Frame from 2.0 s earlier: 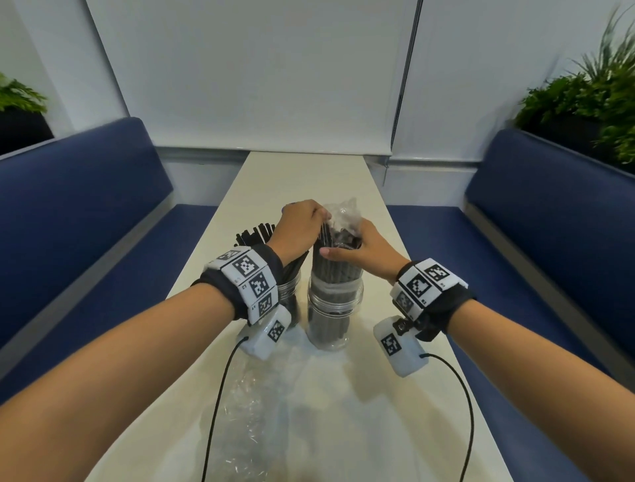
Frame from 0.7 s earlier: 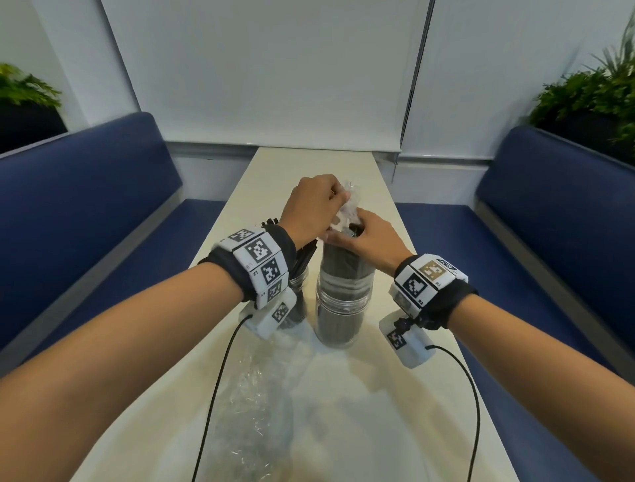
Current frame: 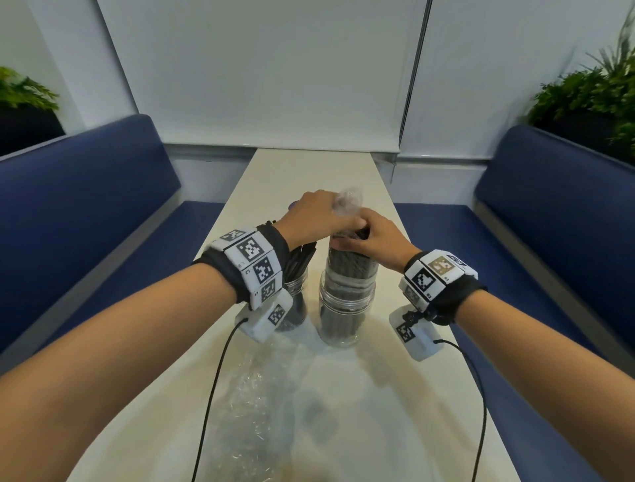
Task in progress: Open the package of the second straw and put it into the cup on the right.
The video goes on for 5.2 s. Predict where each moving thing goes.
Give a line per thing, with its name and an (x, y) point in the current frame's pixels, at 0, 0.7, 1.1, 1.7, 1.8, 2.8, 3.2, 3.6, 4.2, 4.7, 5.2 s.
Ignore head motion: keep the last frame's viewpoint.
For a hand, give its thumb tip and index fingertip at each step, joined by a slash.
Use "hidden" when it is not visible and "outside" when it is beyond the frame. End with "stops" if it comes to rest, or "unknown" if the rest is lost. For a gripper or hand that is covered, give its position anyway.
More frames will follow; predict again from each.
clear plastic straw bag: (349, 260) (352, 261) (354, 267) (353, 260) (354, 260) (355, 249) (354, 246) (358, 244) (355, 246) (351, 234) (348, 213)
left hand: (367, 215)/(345, 223) (365, 216)/(350, 224) (383, 238)/(365, 223) (355, 224)/(350, 215) (352, 231)/(351, 211) (370, 180)/(362, 201) (369, 253)/(372, 233) (351, 225)/(347, 237) (355, 228)/(346, 230) (336, 207)/(335, 213) (366, 232)/(351, 213)
right hand: (332, 240)/(339, 216) (340, 262)/(362, 218) (349, 258)/(369, 213) (338, 271)/(346, 239) (337, 269)/(347, 237) (345, 223)/(349, 232) (352, 218)/(352, 223) (348, 236)/(347, 224) (362, 222)/(353, 228) (349, 209)/(364, 200) (362, 199)/(361, 206)

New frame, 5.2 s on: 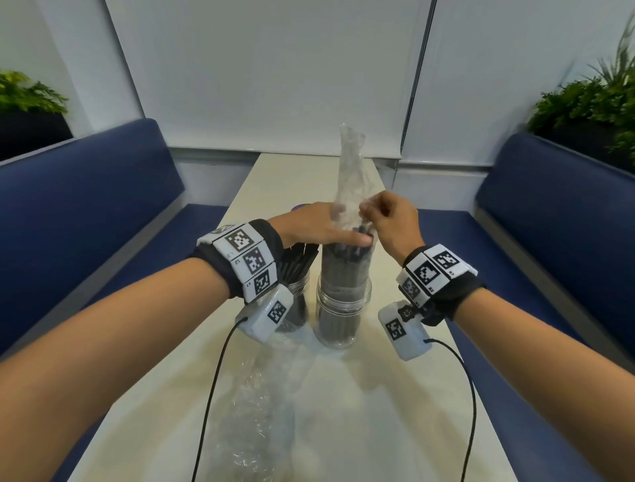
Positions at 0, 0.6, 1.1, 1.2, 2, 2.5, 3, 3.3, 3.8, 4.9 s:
clear plastic straw bag: (350, 217) (366, 202) (364, 187) (362, 185) (353, 160) (350, 141) (351, 119) (345, 101) (227, 198) (342, 420)
left hand: (368, 235)/(353, 217) (356, 220)/(350, 213) (369, 201)/(362, 192) (369, 195)/(361, 186) (362, 166)/(356, 158) (356, 148)/(351, 143) (357, 124)/(350, 122) (348, 105)/(342, 104) (228, 157)/(184, 97) (296, 323)/(293, 299)
right hand: (363, 203)/(363, 210) (338, 249)/(358, 211) (333, 226)/(347, 204) (337, 219)/(343, 223) (346, 211)/(339, 211) (328, 229)/(335, 216) (344, 206)/(338, 207) (336, 201)/(348, 182) (286, 316)/(278, 283) (348, 333)/(381, 285)

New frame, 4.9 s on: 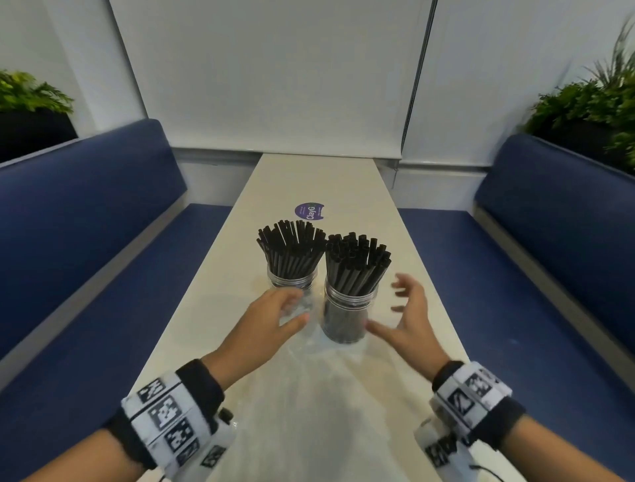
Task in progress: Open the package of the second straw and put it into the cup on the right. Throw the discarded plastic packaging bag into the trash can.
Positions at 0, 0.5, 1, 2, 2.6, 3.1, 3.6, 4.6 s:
clear plastic straw bag: (322, 407) (322, 407) (322, 407) (322, 407) (322, 407) (322, 407) (322, 407) (252, 341)
clear plastic straw bag: (263, 412) (263, 412) (263, 412) (263, 412) (263, 412) (263, 412) (263, 412) (245, 346)
bundle of black straws: (351, 282) (364, 274) (374, 273) (369, 269) (363, 277) stops
left hand: (308, 314)/(304, 292) (363, 286)/(344, 252) (371, 255)/(349, 228) (382, 280)/(352, 232) (381, 264)/(342, 212) (348, 274)/(356, 229) (260, 412)/(264, 348) (229, 334)/(226, 300)
right hand: (358, 324)/(389, 279) (362, 281)/(378, 239) (378, 252)/(395, 221) (374, 268)/(373, 237) (379, 257)/(394, 220) (410, 276)/(424, 242) (332, 432)/(316, 359) (285, 314)/(273, 305)

